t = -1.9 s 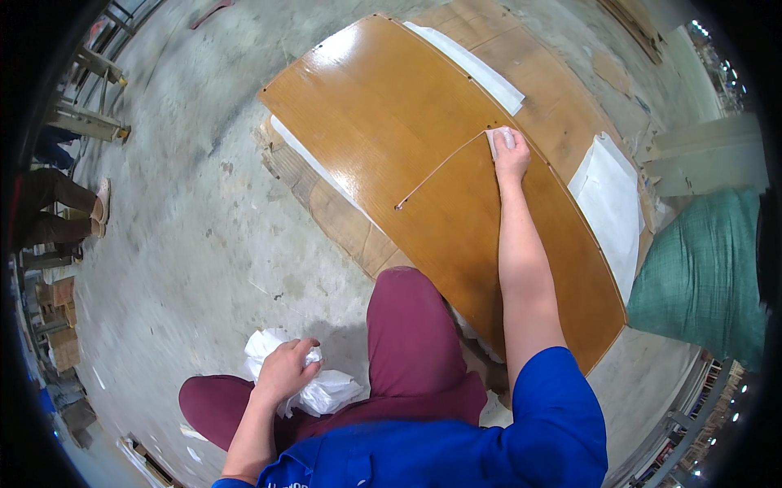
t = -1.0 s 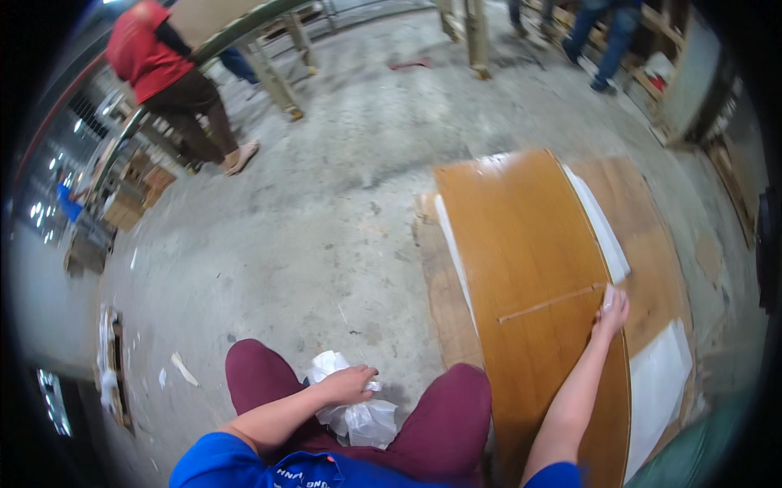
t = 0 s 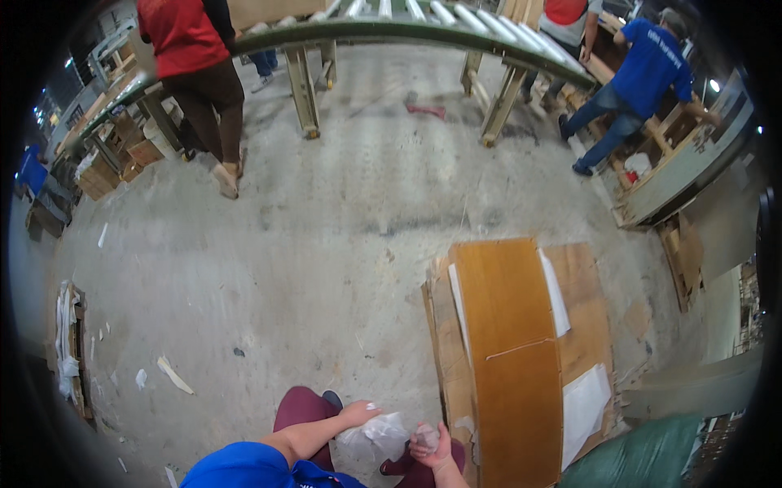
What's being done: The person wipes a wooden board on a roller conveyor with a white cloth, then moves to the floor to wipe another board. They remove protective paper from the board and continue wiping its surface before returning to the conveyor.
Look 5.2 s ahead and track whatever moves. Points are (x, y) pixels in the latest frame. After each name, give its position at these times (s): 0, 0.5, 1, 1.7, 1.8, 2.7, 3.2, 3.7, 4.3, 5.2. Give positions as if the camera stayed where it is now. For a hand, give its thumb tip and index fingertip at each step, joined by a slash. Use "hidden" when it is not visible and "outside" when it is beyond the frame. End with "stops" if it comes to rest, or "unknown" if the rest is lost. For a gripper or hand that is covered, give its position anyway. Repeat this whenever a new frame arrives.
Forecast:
crumpled white protective paper: (370, 447) (307, 398) outside (675, 475) (686, 467) hidden (655, 485) (643, 487) outside hidden
small folded pinkish-white cloth: (426, 438) outside outside hidden hidden hidden hidden hidden hidden hidden
left hand: (384, 408)/(374, 405) (308, 381)/(295, 343) outside/(452, 473) (660, 473)/(676, 455) (671, 467)/(685, 450) unknown
right hand: (444, 421)/(420, 422) (484, 484)/(456, 478) outside unknown

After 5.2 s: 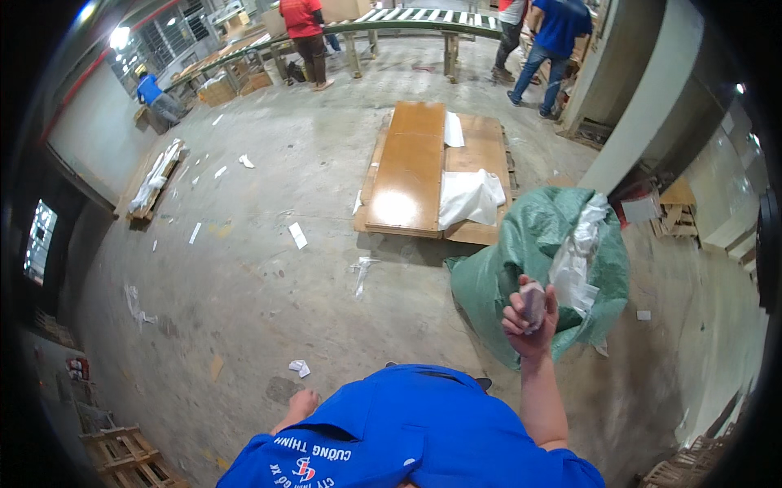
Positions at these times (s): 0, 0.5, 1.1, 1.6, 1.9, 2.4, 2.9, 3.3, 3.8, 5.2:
small folded pinkish-white cloth: (532, 305) (394, 242) (304, 154) (251, 144) (244, 137) (259, 106) (260, 92) (245, 87) (253, 72) (230, 50)
left hand: (321, 390)/(316, 393) (312, 354)/(311, 361) (262, 305)/(264, 314) (233, 292)/(237, 299) (206, 246)/(209, 253) (208, 199)/(209, 199) (213, 175)/(213, 177) (204, 164)/(203, 168) (216, 119)/(216, 122) (207, 96)/(205, 100)
right hand: (555, 289)/(526, 278) (405, 219)/(375, 223) (309, 140)/(289, 147) (255, 133)/(241, 140) (249, 126)/(237, 132) (264, 99)/(253, 102) (261, 89)/(253, 92) (249, 83)/(241, 85) (256, 69)/(251, 71) (232, 47)/(228, 50)

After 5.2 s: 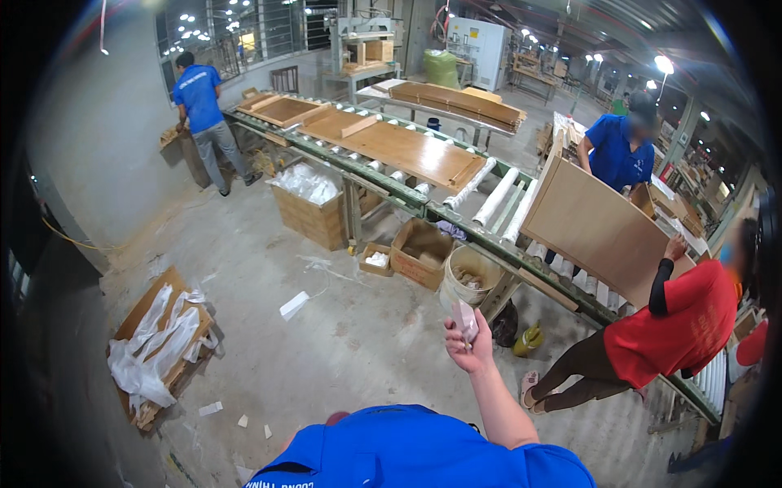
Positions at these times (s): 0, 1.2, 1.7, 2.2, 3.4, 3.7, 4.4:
small folded pinkish-white cloth: (466, 322) (467, 193) (473, 169) (468, 188) (447, 164) (463, 175) (441, 163)
left hand: (315, 431)/(306, 427) (362, 214)/(361, 216) (387, 171)/(379, 176) (404, 149)/(400, 153) (418, 160)/(420, 153) stops
right hand: (479, 310)/(456, 306) (478, 191)/(466, 183) (483, 167)/(471, 161) (477, 189)/(471, 179) (458, 164)/(448, 158) (472, 176)/(466, 169) (448, 163)/(441, 157)

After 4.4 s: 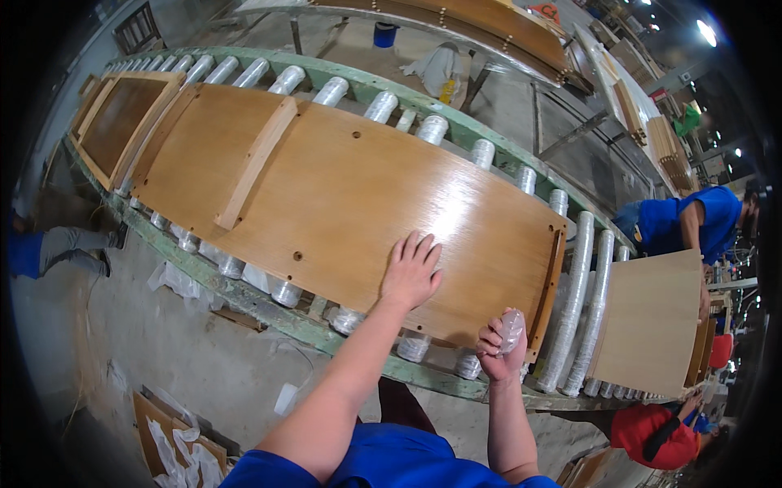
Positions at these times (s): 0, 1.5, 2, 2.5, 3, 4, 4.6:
small folded pinkish-white cloth: (510, 331) (574, 294) (568, 250) (560, 243) (550, 280) (525, 361) (540, 389)
left hand: (441, 270)/(438, 243) (424, 268)/(426, 242) (423, 268)/(427, 242) (410, 264)/(415, 238) (411, 261)/(416, 237) (412, 256)/(416, 232) (420, 258)/(414, 227)
right hand: (520, 315)/(509, 307) (587, 293)/(577, 285) (571, 244)/(570, 243) (561, 236)/(564, 236) (551, 276)/(550, 278) (539, 359)/(528, 353) (552, 372)/(548, 374)

